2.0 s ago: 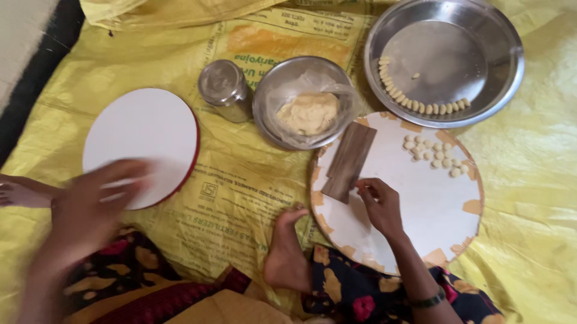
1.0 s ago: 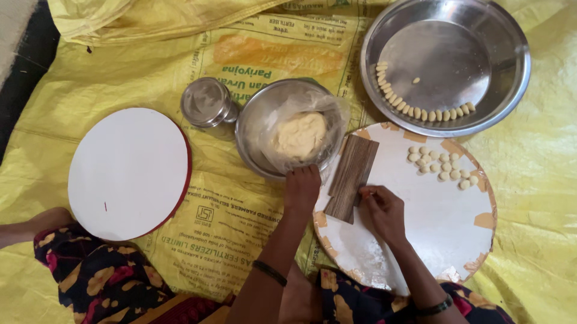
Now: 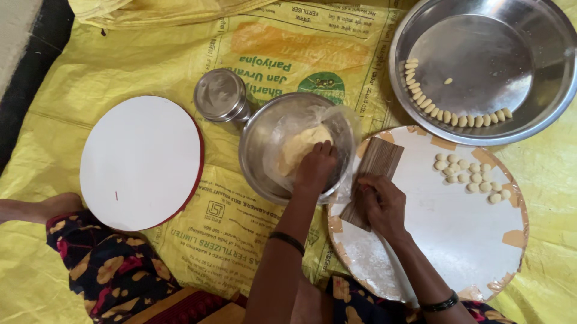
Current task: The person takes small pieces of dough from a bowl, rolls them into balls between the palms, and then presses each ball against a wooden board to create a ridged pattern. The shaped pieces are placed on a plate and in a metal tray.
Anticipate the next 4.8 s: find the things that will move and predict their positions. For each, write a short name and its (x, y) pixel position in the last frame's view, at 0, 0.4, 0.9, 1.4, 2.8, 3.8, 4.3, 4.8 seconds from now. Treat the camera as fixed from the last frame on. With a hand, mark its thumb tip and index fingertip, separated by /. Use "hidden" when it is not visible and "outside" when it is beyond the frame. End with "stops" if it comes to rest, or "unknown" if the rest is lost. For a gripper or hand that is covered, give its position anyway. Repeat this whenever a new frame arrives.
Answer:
small dough ball: hidden hidden hidden hidden (368, 162) (388, 180) (397, 188) (369, 185)
left hand: (328, 160)/(330, 154) (328, 158)/(327, 157) (327, 157)/(328, 158) (325, 156)/(328, 149) (359, 163)/(355, 151) (365, 141)/(407, 131) (392, 160)/(395, 151) (326, 172)/(328, 171)
right hand: (368, 189)/(362, 180) (370, 186)/(363, 178) (373, 186)/(366, 177) (376, 181)/(368, 171) (395, 169)/(383, 155) (402, 212)/(391, 172) (396, 191)/(397, 180) (369, 190)/(367, 177)

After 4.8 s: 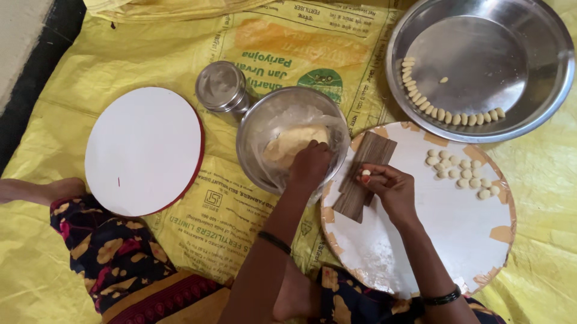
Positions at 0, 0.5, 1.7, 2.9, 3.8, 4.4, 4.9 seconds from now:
small dough ball: (366, 174) (372, 168) (397, 163) (417, 161) (420, 164) (418, 165) (414, 163)
left hand: (325, 161)/(327, 160) (317, 157)/(319, 155) (400, 163)/(402, 151) (398, 162)/(394, 156) (399, 184)/(397, 177) stops
right hand: (366, 179)/(365, 166) (372, 173)/(371, 161) (401, 164)/(398, 157) (417, 160)/(416, 157) (429, 165)/(426, 158) (417, 166)/(413, 157) (423, 166)/(414, 156)

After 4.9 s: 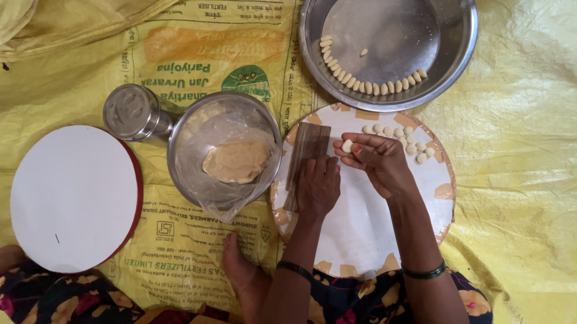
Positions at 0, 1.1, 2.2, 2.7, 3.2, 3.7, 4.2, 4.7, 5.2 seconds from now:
small dough ball: (347, 146) (351, 145) hidden hidden hidden (320, 154) (323, 152) (326, 149) hidden
left hand: (338, 168)/(335, 159) (336, 168)/(335, 162) (290, 113)/(340, 94) (286, 110)/(344, 89) (285, 109)/(341, 91) (275, 110)/(330, 87) (288, 104)/(341, 85) stops
right hand: (356, 147)/(346, 138) (359, 147)/(352, 138) (332, 183)/(324, 150) (336, 186)/(321, 160) (337, 189)/(322, 158) (337, 184)/(325, 151) (342, 190)/(324, 155) (339, 177)/(333, 142) (342, 182)/(326, 149)

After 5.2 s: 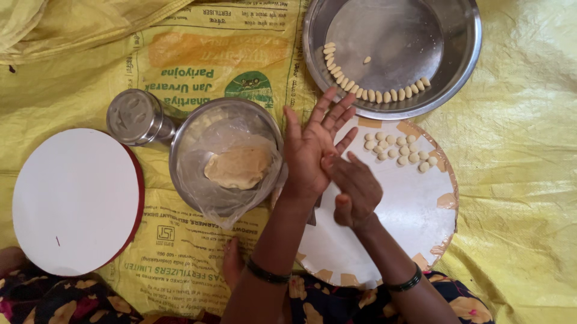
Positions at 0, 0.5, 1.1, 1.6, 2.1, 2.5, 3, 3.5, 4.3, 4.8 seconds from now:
small dough ball: hidden hidden (325, 160) (367, 145) (355, 147) stops
left hand: (287, 112)/(340, 91) (289, 114)/(344, 96) (282, 115)/(332, 96) (334, 167)/(333, 154) (334, 168)/(331, 168) (311, 157)/(313, 156) (257, 180)/(259, 164) (267, 170)/(263, 166) (254, 162)/(252, 164) (258, 167)/(258, 161)
right hand: (344, 188)/(328, 156) (343, 191)/(329, 155) (329, 164)/(328, 151) (368, 140)/(368, 132) (363, 149)/(354, 137) (325, 163)/(321, 151) (297, 185)/(289, 175) (290, 198)/(268, 174) (291, 186)/(272, 168) (291, 183)/(274, 165)

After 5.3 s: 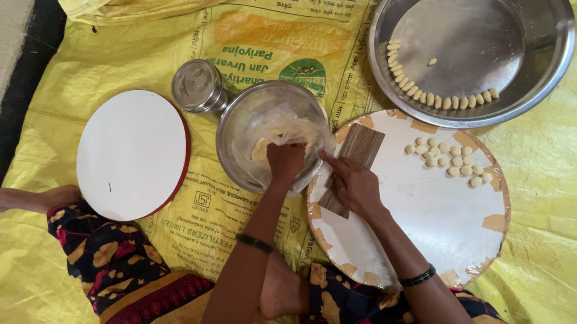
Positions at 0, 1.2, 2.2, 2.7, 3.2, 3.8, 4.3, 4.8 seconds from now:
left hand: (302, 146)/(302, 148) (358, 158)/(358, 145) (357, 159)/(362, 147) (360, 160)/(350, 142) (361, 153)/(353, 140) (317, 108)/(364, 92) (326, 109)/(375, 94) (318, 104)/(373, 88)
right hand: (337, 173)/(323, 152) (365, 156)/(364, 148) (367, 160)/(364, 150) (369, 158)/(364, 151) (369, 159)/(365, 148) (364, 186)/(349, 156) (367, 183)/(356, 150) (377, 181)/(357, 151)

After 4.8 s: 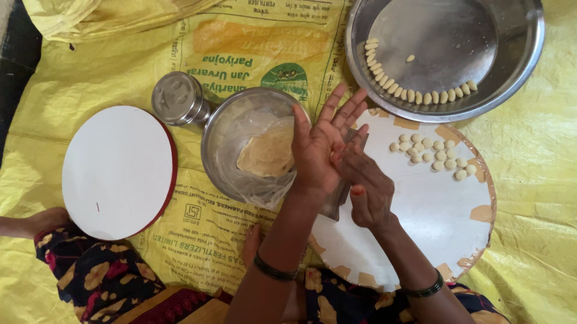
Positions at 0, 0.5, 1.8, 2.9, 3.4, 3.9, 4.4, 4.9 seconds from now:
ridged wooden board: (340, 174) (340, 174) (340, 174) (340, 174) (340, 174) (340, 174) (347, 167) (359, 170)
small dough ball: hidden hidden (343, 159) (353, 154) (350, 160) (403, 142) hidden hidden
left hand: (293, 109)/(348, 88) (299, 116)/(350, 97) (306, 115)/(356, 95) (317, 115)/(365, 100) (316, 127)/(354, 117) (366, 159)/(368, 149) (367, 179)/(349, 150) (367, 192)/(345, 159)
right hand: (358, 182)/(338, 152) (349, 190)/(337, 151) (358, 185)/(352, 146) (359, 175)/(359, 135) (352, 159)/(350, 148) (406, 149)/(406, 138) (429, 143)/(425, 135) (453, 158)/(452, 151)

